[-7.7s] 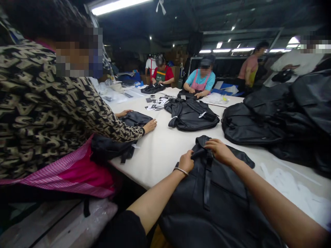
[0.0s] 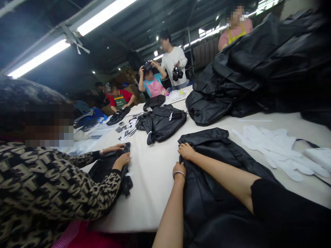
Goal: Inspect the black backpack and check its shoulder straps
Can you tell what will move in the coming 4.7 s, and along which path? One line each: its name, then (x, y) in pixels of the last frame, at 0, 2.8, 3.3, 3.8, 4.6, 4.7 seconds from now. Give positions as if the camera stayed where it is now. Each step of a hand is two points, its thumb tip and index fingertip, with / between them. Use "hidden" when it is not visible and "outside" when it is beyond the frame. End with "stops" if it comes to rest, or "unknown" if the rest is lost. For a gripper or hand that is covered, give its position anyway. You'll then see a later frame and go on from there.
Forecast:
black flap backpack: (225, 189) (232, 199) (233, 195) (232, 192) (244, 202) (246, 202)
left hand: (183, 164)/(181, 167) (195, 148)/(190, 151) unknown
right hand: (180, 155)/(179, 155) (227, 182)/(229, 182) (257, 178)/(254, 170) (266, 183)/(252, 172) (282, 203)/(271, 189) (287, 205)/(276, 189)

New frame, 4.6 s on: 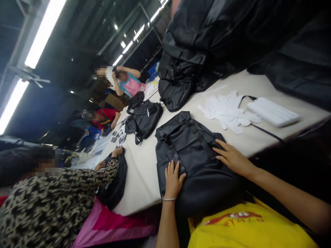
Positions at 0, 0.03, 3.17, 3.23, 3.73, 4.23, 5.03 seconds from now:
black flap backpack: (197, 165) (197, 165) (164, 162) (160, 157) (199, 163) (206, 175) (183, 179)
left hand: (183, 176)/(178, 163) (182, 176)/(176, 164) (111, 120)/(111, 122) (94, 122)/(100, 123) (153, 172)/(158, 168) (176, 180)/(170, 170) (160, 169)/(158, 159)

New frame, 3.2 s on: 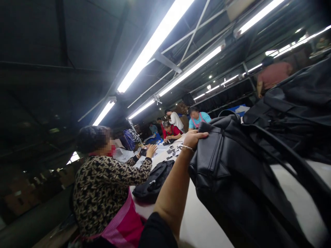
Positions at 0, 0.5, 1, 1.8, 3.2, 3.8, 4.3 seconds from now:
black flap backpack: (248, 186) outside outside (258, 239) (265, 242) (261, 244) (260, 243)
left hand: (210, 136)/(208, 137) (211, 200)/(214, 202) (241, 233)/(231, 216) (228, 202)/(226, 191) (225, 182)/(232, 190) (238, 184)/(244, 191) (234, 191)/(242, 197)

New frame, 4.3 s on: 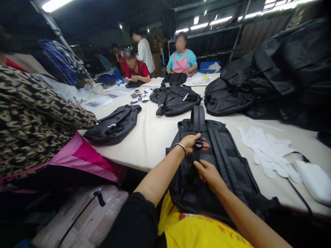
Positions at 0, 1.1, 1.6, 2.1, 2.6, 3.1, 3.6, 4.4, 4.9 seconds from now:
black flap backpack: (209, 169) (218, 173) (217, 172) (219, 170) (219, 169) (220, 170) (218, 173) (214, 168) (249, 182)
left hand: (200, 135)/(205, 140) (198, 135)/(200, 140) (198, 136)/(199, 142) (203, 133)/(203, 139) (212, 128)/(212, 135) (206, 130)/(205, 136) (199, 136)/(199, 141) (238, 199)/(233, 200) (302, 168)/(282, 156)
right hand: (195, 163)/(193, 163) (200, 153)/(194, 150) (197, 155)/(193, 157) (199, 151)/(198, 154) (204, 145)/(201, 147) (202, 147)/(197, 146) (196, 153)/(192, 156) (257, 213)/(249, 193) (292, 186)/(275, 175)

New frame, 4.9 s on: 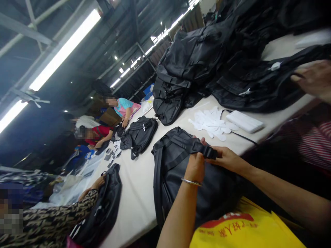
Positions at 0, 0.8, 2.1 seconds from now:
left hand: (198, 149)/(197, 141) (181, 138)/(180, 138) (198, 135)/(197, 135)
right hand: (208, 160)/(204, 156) (217, 159)/(216, 155) (210, 150)/(211, 153)

